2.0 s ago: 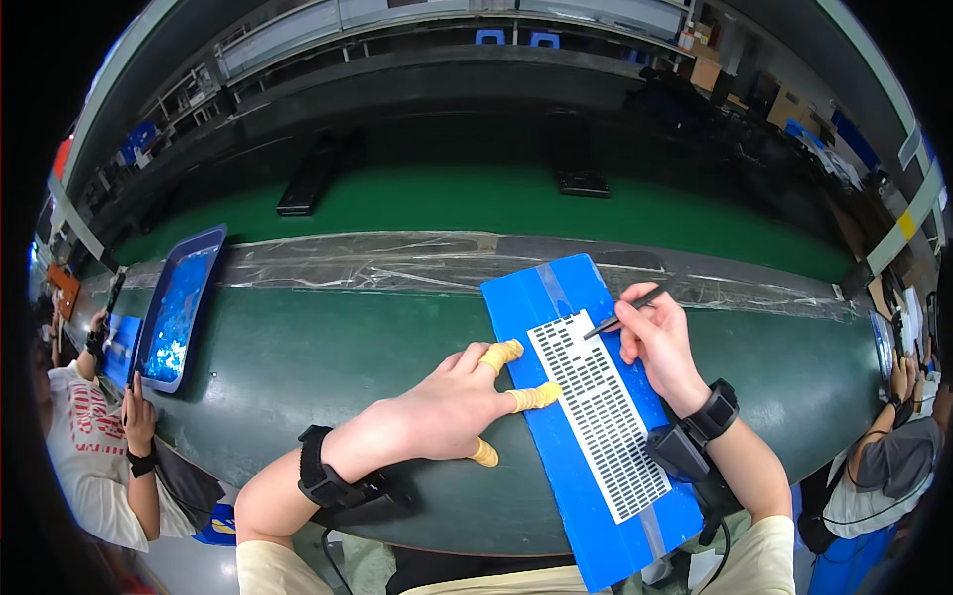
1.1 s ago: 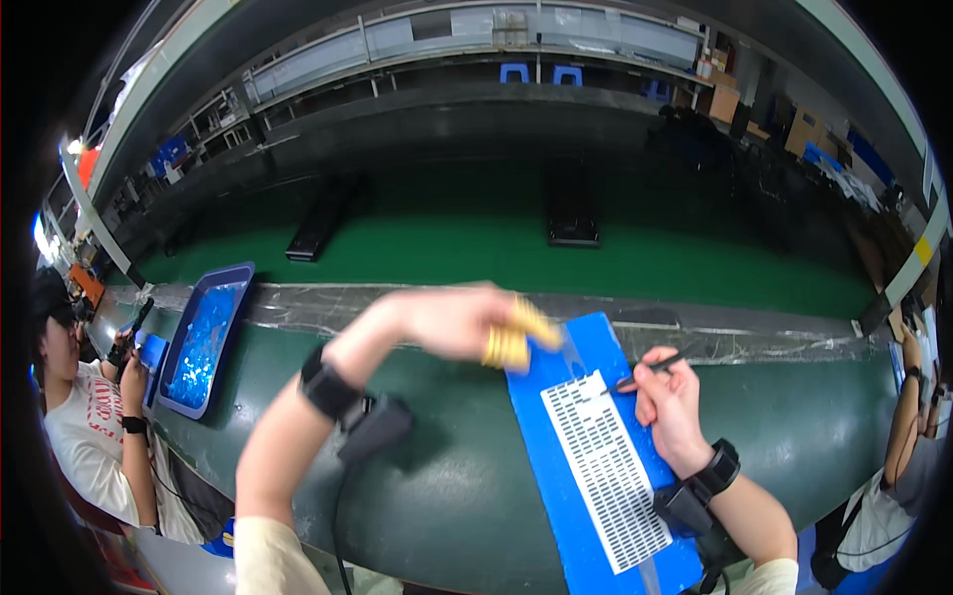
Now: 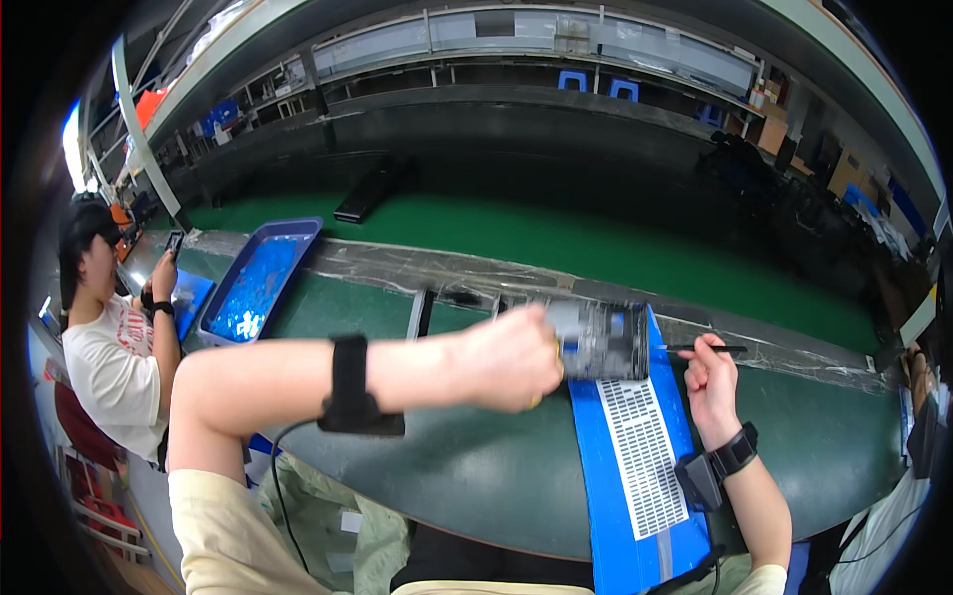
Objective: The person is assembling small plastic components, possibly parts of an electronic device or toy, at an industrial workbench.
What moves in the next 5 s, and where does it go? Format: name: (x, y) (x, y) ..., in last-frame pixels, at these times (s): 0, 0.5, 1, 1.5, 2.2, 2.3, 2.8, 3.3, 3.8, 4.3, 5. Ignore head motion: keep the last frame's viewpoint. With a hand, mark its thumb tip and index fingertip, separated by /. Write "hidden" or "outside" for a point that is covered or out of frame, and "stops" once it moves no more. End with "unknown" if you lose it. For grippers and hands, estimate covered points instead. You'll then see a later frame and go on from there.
black tweezers: (700, 348) (678, 384) (626, 394) (626, 402) (623, 405) (623, 405) (621, 407) (620, 407) (625, 406) (672, 360) (688, 351)
black plastic housing: (563, 336) (541, 432) (535, 419) (543, 411) (543, 415) (543, 415) (544, 416) (545, 418) (548, 417) (563, 422) (400, 379)
left hand: (529, 384)/(522, 374) (517, 502)/(532, 448) (516, 492)/(507, 401) (530, 486)/(539, 425) unknown
right hand: (701, 338)/(702, 335) (681, 375)/(686, 367) (596, 405)/(609, 389) (591, 418)/(603, 401) unknown

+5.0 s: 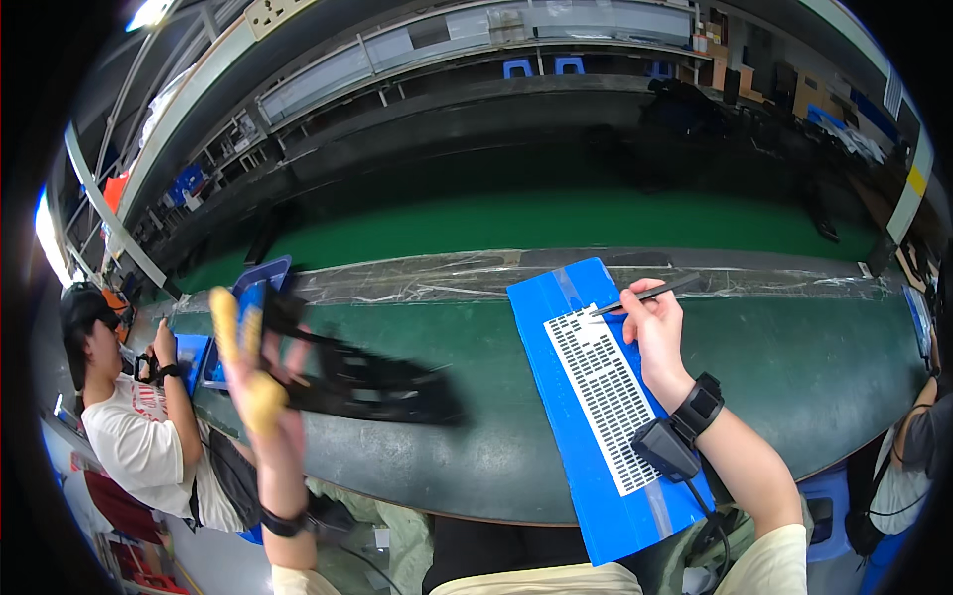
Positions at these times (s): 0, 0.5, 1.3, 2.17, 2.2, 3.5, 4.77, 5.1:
black tweezers: (645, 296) (634, 300) (647, 309) (650, 311) (654, 310) (598, 353) (589, 368) (588, 368)
black plastic housing: (357, 375) (364, 368) (418, 213) (406, 203) stops
black plastic housing: (616, 164) (616, 164) (616, 164) (513, 188) (515, 194) (519, 397) hidden hidden
left hand: (249, 359)/(231, 298) (419, 324)/(370, 259) (432, 228)/(382, 186) (543, 203)/(550, 198) (540, 209)/(547, 203) (528, 457)/(498, 387) unknown
right hand: (625, 292)/(632, 288) (613, 304)/(622, 295) (632, 308)/(642, 300) (641, 309)/(650, 300) (643, 306)/(651, 298) (562, 376)/(569, 358) (564, 385)/(571, 369) (563, 385)/(570, 372)

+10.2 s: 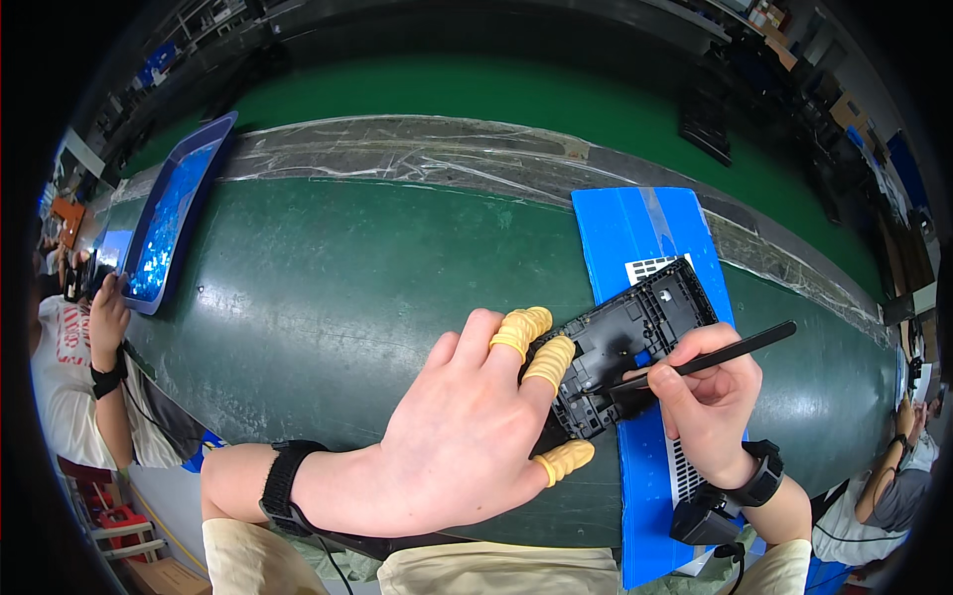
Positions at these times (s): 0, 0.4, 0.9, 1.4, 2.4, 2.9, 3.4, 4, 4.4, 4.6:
black tweezers: (701, 361) (717, 349) (763, 317) (751, 273) (725, 270) (736, 287) (734, 283) (739, 257) (751, 263) (738, 281)
black plastic housing: (584, 370) (584, 367) (559, 340) (485, 315) (337, 286) (428, 53) stops
black plastic housing: (706, 125) (706, 125) (706, 125) (706, 125) (706, 125) (706, 125) (577, 66) (548, 390) (555, 457) (553, 436)
left hand: (560, 450)/(558, 350) (564, 451)/(577, 371) (564, 470)/(568, 389) (440, 495)/(231, 258) (362, 365)/(309, 200) (511, 44)/(542, 9) (593, 107)/(592, 93) (605, 394)/(606, 370) (534, 434)/(508, 319) (545, 425)/(510, 326)
right hand: (652, 373)/(669, 358) (675, 357)/(692, 338) (753, 304)/(755, 295) (737, 255)/(735, 253) (716, 264)/(723, 259) (718, 283)/(728, 277) (727, 278)/(735, 271) (736, 246)/(734, 242) (748, 251)/(747, 247) (742, 267)/(740, 260)

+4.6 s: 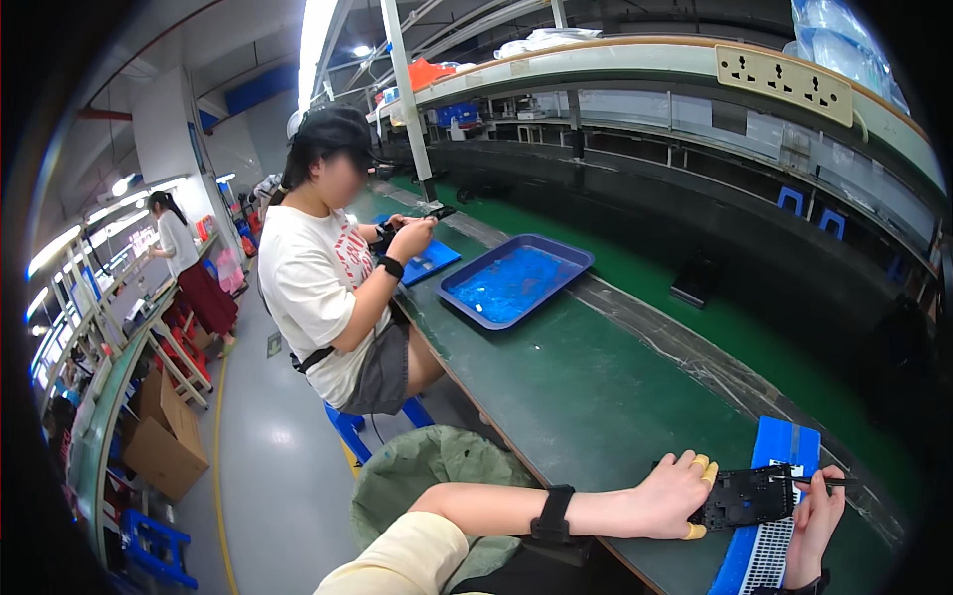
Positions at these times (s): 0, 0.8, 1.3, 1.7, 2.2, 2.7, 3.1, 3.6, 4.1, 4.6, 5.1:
black tweezers: (819, 480) (788, 484) (782, 486) (778, 486) (778, 487) (779, 487) (778, 488) (783, 483) (813, 481) (827, 487) (825, 485)
black plastic housing: (721, 497) (749, 479) (738, 475) (736, 475) (736, 477) (734, 478) (734, 477) (736, 477) (763, 486) (750, 481) (658, 426)
left hand: (693, 526)/(706, 466) (693, 540)/(715, 473) (693, 530)/(706, 484) (695, 529)/(705, 483) (692, 531)/(705, 484) (691, 531)/(704, 485) (695, 529)/(699, 485) (692, 528)/(709, 497) (667, 535)/(684, 427) (657, 514)/(634, 396) (695, 419)/(697, 337)
right hand: (823, 472)/(824, 470) (770, 483)/(779, 478) (755, 490)/(766, 484) (751, 492)/(761, 486) (751, 492)/(761, 486) (750, 492)/(761, 486) (749, 493)/(759, 488) (765, 482)/(773, 477) (822, 472)/(818, 473) (830, 478)/(830, 478) (813, 481)/(818, 479)

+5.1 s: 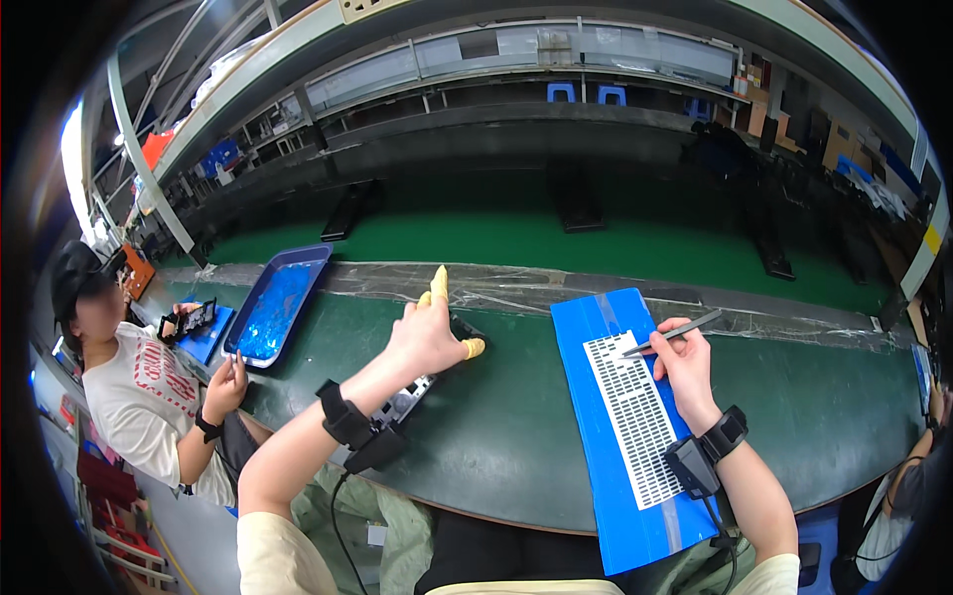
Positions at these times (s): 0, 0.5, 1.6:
black tweezers: (673, 332) (675, 344) (695, 341)
black plastic housing: (417, 378) (411, 366) (418, 211)
black plastic housing: (576, 201) (576, 201) (497, 201)
left hand: (475, 343)/(434, 267) (412, 417)/(374, 332) (533, 240)/(535, 234)
right hand: (655, 334)/(661, 329) (665, 341)/(671, 336) (682, 341)/(689, 339)

